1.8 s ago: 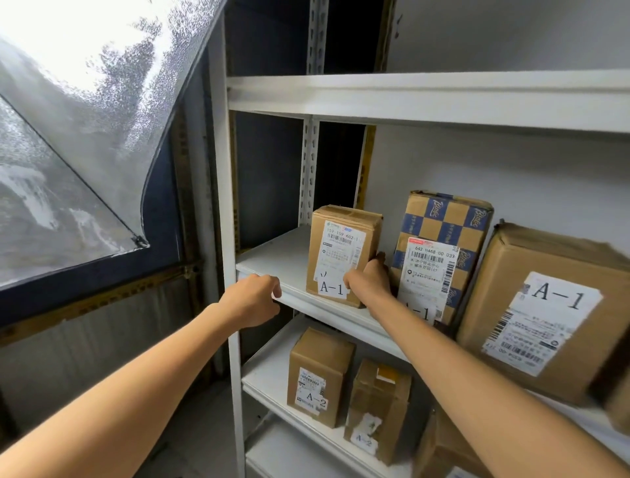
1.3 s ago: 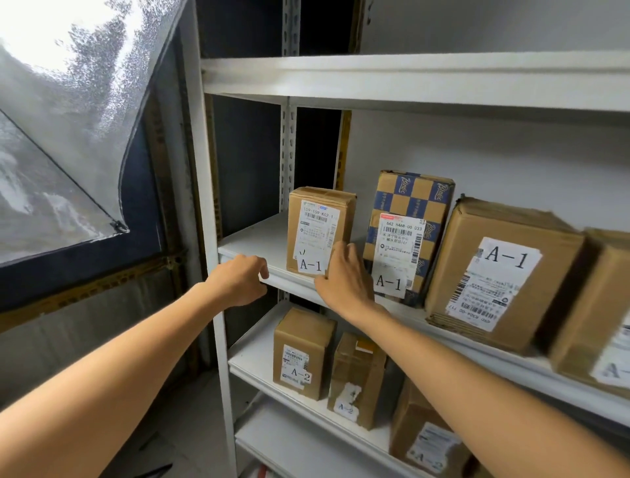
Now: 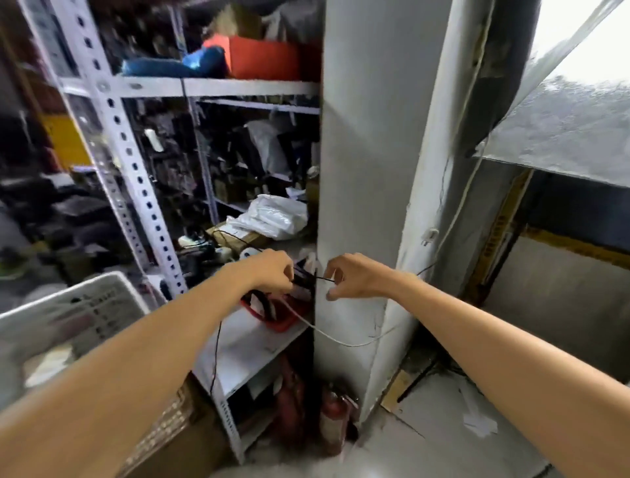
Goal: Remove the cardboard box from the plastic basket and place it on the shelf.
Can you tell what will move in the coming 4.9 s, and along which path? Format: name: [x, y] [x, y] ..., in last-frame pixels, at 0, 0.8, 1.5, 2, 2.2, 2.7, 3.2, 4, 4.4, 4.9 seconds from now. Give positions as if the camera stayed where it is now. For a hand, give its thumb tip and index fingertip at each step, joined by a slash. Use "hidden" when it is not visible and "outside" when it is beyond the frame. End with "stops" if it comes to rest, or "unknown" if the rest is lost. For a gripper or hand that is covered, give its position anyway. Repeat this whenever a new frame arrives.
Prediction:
cardboard box with slanted red-marked label: hidden [57, 377] [57, 377] [57, 377] [57, 377] [59, 377] [109, 379] [92, 345] [48, 301] [39, 294]
left hand: [290, 290]/[287, 288] outside outside [24, 371]/[26, 369] [37, 375]/[33, 372] [54, 378]/[19, 381] [93, 365]/[73, 376] [73, 346]/[63, 339] [20, 305]/[12, 291] outside
right hand: [326, 297]/[331, 283] [2, 398]/[23, 370] [9, 335]/[20, 330] [49, 360]/[63, 355] [53, 366]/[67, 360] [64, 377]/[78, 362] [90, 377]/[120, 355] [77, 348]/[96, 327] [27, 313]/[57, 279] outside/[54, 266]

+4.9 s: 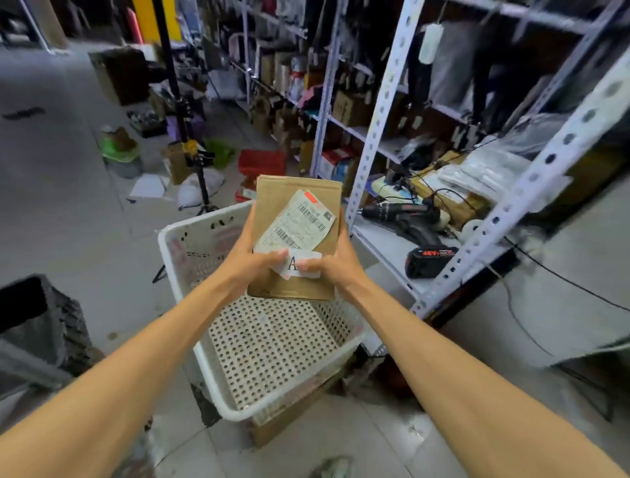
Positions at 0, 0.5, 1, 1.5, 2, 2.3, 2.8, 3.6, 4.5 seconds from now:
cardboard box with slanted red-marked label: [294, 238] [417, 297] outside outside outside outside outside outside outside
left hand: [289, 257]/[272, 207] [417, 331]/[388, 257] outside outside outside outside outside outside outside
right hand: [293, 271]/[328, 213] [424, 341]/[467, 272] outside outside outside outside unknown

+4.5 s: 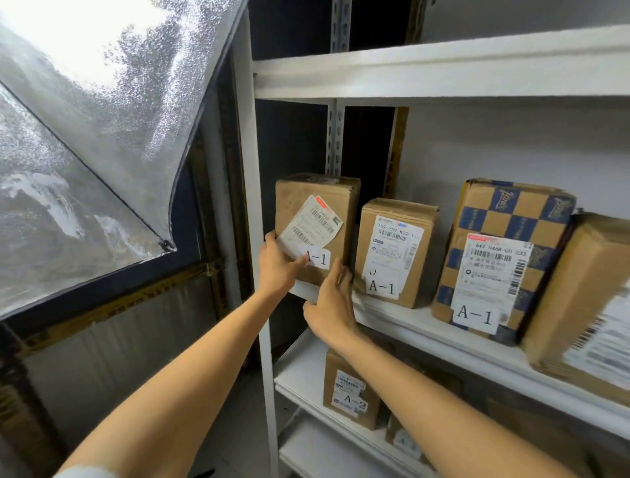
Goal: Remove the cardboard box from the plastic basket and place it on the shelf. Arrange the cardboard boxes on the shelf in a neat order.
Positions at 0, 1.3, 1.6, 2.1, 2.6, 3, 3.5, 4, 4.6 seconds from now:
cardboard box with slanted red-marked label: [315, 227] [351, 253] [351, 253] hidden hidden hidden hidden hidden hidden
left hand: [308, 259]/[283, 235] outside outside outside outside outside outside outside outside
right hand: [310, 300]/[342, 254] outside outside unknown

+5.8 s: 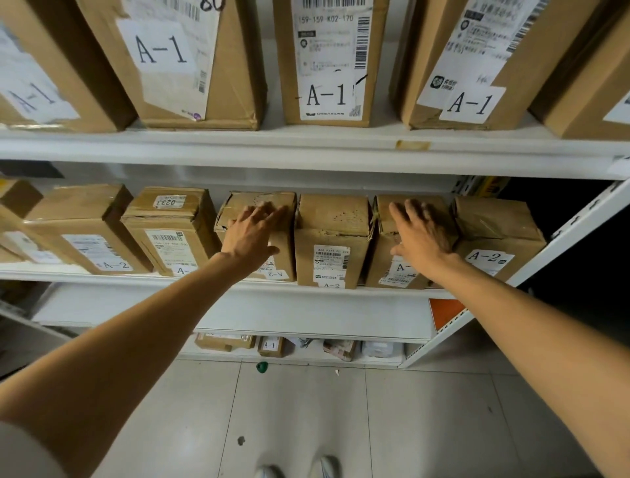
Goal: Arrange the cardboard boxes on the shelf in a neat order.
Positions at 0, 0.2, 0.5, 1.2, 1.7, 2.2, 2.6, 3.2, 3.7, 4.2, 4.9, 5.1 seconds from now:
narrow A-2 box with yellow tape: [25, 222] [25, 222] [25, 222] [25, 222] [25, 222] [25, 222] [25, 222] [27, 225] [42, 224] [86, 227] [60, 233] [62, 236]
plain A-2 cardboard box: [89, 229] [89, 229] [89, 229] [103, 229] [128, 230] [139, 231] [128, 229] [119, 234] stops
A-2 box with 0233 sticker: [173, 232] [173, 232] [173, 232] [173, 232] [180, 233] [196, 233] [188, 234] [194, 238] stops
left hand: [277, 249]/[282, 201] [274, 241]/[285, 200] [271, 247]/[288, 201] [92, 245]/[90, 187] [113, 239]/[126, 183] [129, 241]/[137, 183] [99, 243]/[90, 185] outside outside outside outside outside
right hand: [393, 249]/[395, 199] [396, 245]/[394, 198] [398, 250]/[388, 195] [179, 238]/[173, 201] [174, 240]/[173, 180] [190, 240]/[185, 182] [140, 242]/[136, 192] outside [2, 219]/outside [47, 212]/[27, 183] [2, 213]/[9, 185] outside/[12, 202]

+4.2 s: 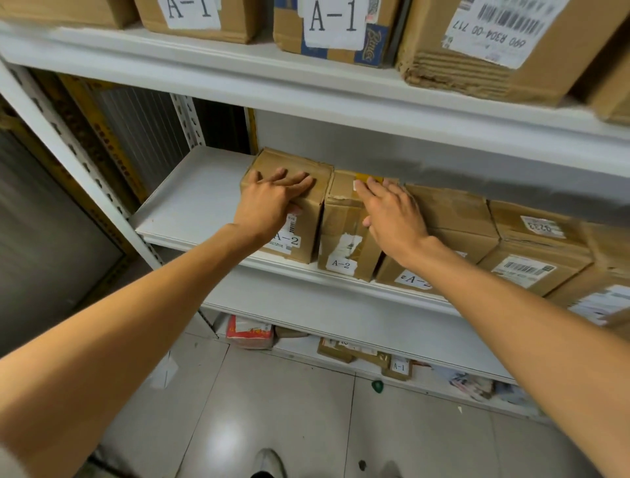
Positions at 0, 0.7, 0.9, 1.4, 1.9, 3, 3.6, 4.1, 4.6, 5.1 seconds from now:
A-2 cardboard box with torn label: [283, 205] [295, 213] [302, 207] stops
narrow A-2 box with yellow tape: [351, 225] [358, 232] [369, 237] stops
left hand: [298, 202]/[312, 169] [332, 206]/[338, 173] [374, 209]/[376, 183] [613, 232]/[610, 191] outside outside outside outside outside outside
right hand: [375, 209]/[362, 171] [379, 208]/[378, 174] [427, 215]/[425, 201] outside outside outside outside unknown

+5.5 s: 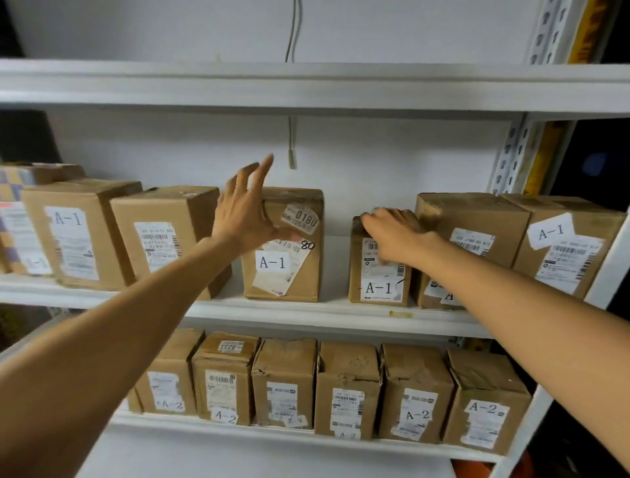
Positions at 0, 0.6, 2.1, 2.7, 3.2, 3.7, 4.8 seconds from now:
large box with A-1 sticker above its label: [84, 233] [84, 233] [84, 233] [84, 233] [84, 233] [86, 236] [170, 239]
large box with A-1 sticker below its label: [169, 239] [169, 239] [156, 241] [168, 242] [225, 243] [208, 247] [208, 247]
cardboard box with 0180 sticker: [282, 244] [310, 246] [255, 236] stops
left hand: [300, 238]/[269, 155] [288, 255]/[274, 231] [79, 218]/[93, 179] [118, 229]/[107, 190] [206, 247]/[209, 224] [46, 215]/outside [130, 263]/[117, 227]
right hand: [380, 256]/[367, 226] [331, 222]/[318, 192] [137, 238]/[135, 191] [159, 231]/[154, 191] [218, 237]/[218, 195] [70, 225]/[81, 180] [160, 211]/[140, 191]

